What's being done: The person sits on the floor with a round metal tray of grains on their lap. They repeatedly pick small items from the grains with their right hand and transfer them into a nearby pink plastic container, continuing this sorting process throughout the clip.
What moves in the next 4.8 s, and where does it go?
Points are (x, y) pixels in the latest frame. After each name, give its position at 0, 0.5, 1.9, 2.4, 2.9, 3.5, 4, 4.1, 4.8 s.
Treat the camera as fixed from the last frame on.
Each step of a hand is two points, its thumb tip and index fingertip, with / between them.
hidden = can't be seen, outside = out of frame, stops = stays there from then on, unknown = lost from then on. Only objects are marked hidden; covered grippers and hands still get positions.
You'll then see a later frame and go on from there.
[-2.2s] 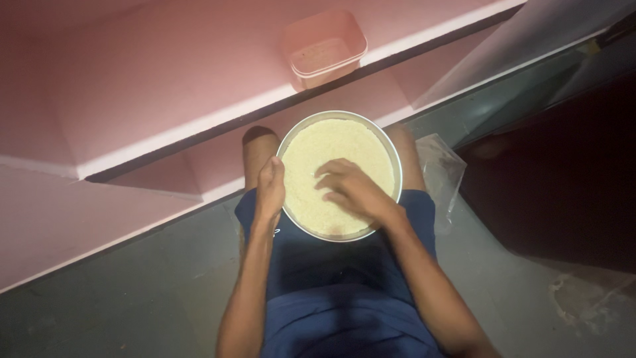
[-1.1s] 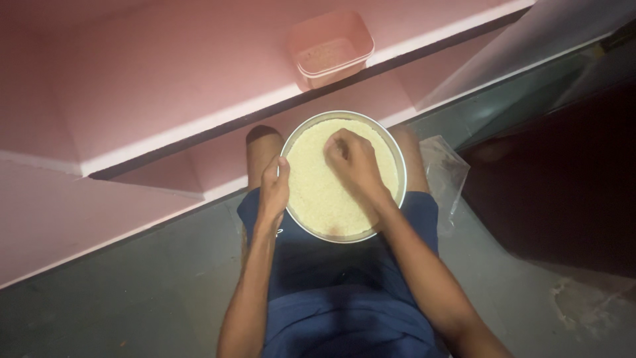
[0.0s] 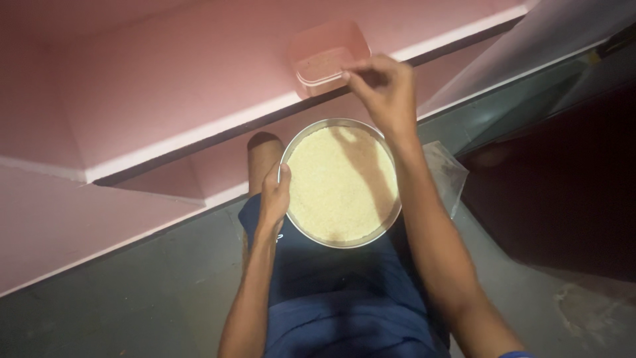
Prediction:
right hand: (347, 75)/(348, 70) (341, 42)/(334, 35) (355, 167)/(354, 153) (311, 194)/(306, 166) (329, 166)/(335, 142) (348, 181)/(352, 167) (336, 174)/(332, 160) (333, 185)/(327, 179) (353, 161)/(353, 147)

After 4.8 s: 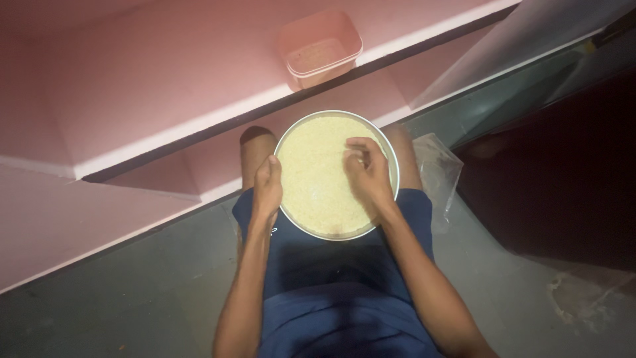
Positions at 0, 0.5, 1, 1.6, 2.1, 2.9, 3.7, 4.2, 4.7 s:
right hand: (346, 155)/(347, 142) (318, 177)/(308, 158) (349, 167)/(362, 142) (313, 194)/(311, 177) (330, 175)/(336, 175) (311, 181)/(308, 160) (331, 146)/(333, 147) stops

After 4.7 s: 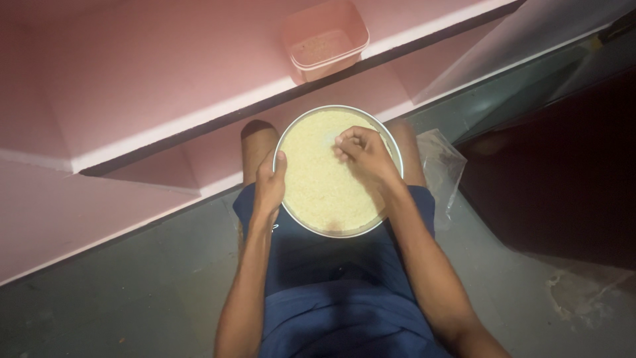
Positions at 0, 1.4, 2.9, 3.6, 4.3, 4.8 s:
round metal tray of grains: (338, 171) (340, 174) (338, 171) (339, 170) (334, 183) (334, 170)
left hand: (282, 152)/(288, 146) (285, 155)/(291, 148) (282, 152)/(289, 144) (279, 150)/(290, 146) (271, 146)/(287, 149) (243, 174)/(276, 160)
right hand: (337, 140)/(337, 146) (354, 22)/(349, 15) (350, 164)/(351, 155) (352, 159)/(345, 148) (382, 141)/(380, 143) (395, 139)/(383, 148)

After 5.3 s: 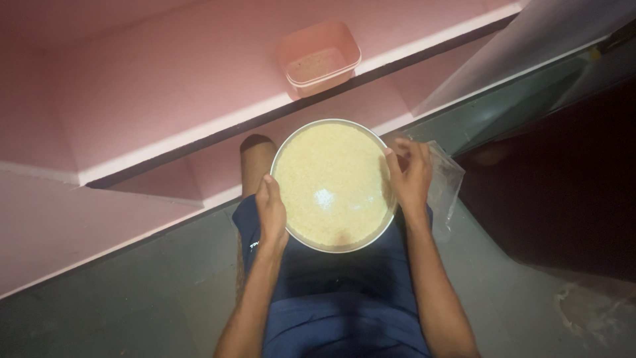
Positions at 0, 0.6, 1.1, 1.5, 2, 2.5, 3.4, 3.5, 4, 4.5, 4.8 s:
left hand: (268, 174)/(287, 171) (277, 172)/(282, 159) (283, 173)/(285, 160) (283, 173)/(286, 160) (284, 173)/(286, 160) (285, 173)/(286, 159) (285, 172)/(286, 160) (284, 172)/(286, 159) (282, 172)/(286, 160) stops
right hand: (390, 153)/(396, 143) (322, 131)/(327, 127) (319, 130)/(324, 131) (337, 155)/(336, 151) (341, 154)/(334, 152) (345, 157)/(343, 154) (339, 169)/(337, 156) (324, 173)/(324, 152) (346, 187)/(347, 171) (335, 183)/(334, 162) (346, 190)/(344, 190)

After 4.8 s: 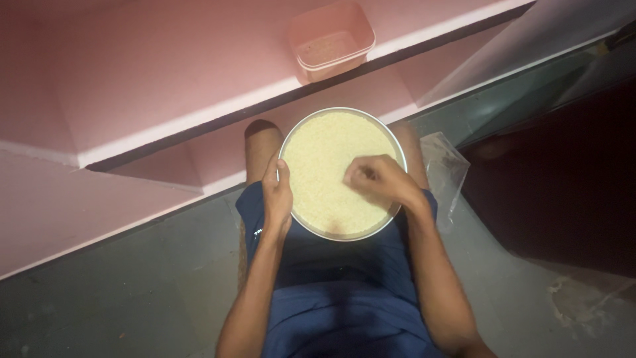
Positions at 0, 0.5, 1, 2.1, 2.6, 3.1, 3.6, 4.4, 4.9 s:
right hand: (350, 180)/(347, 179) (354, 154)/(350, 140) (316, 184)/(308, 166) (344, 147)/(345, 143) (347, 149)/(342, 146) (339, 144)/(337, 139) (349, 34)/(349, 27) (356, 166)/(367, 151) (354, 162)/(361, 150)

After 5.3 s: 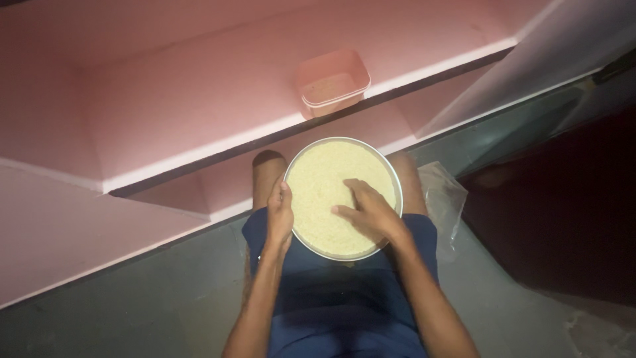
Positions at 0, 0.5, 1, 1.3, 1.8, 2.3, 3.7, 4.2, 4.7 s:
right hand: (332, 209)/(345, 179) (345, 211)/(348, 214) (347, 179)/(348, 170) (338, 159)/(349, 143) (318, 199)/(318, 190) (332, 182)/(342, 160) (329, 198)/(325, 180) (326, 181)/(335, 156) (334, 201)/(334, 194)

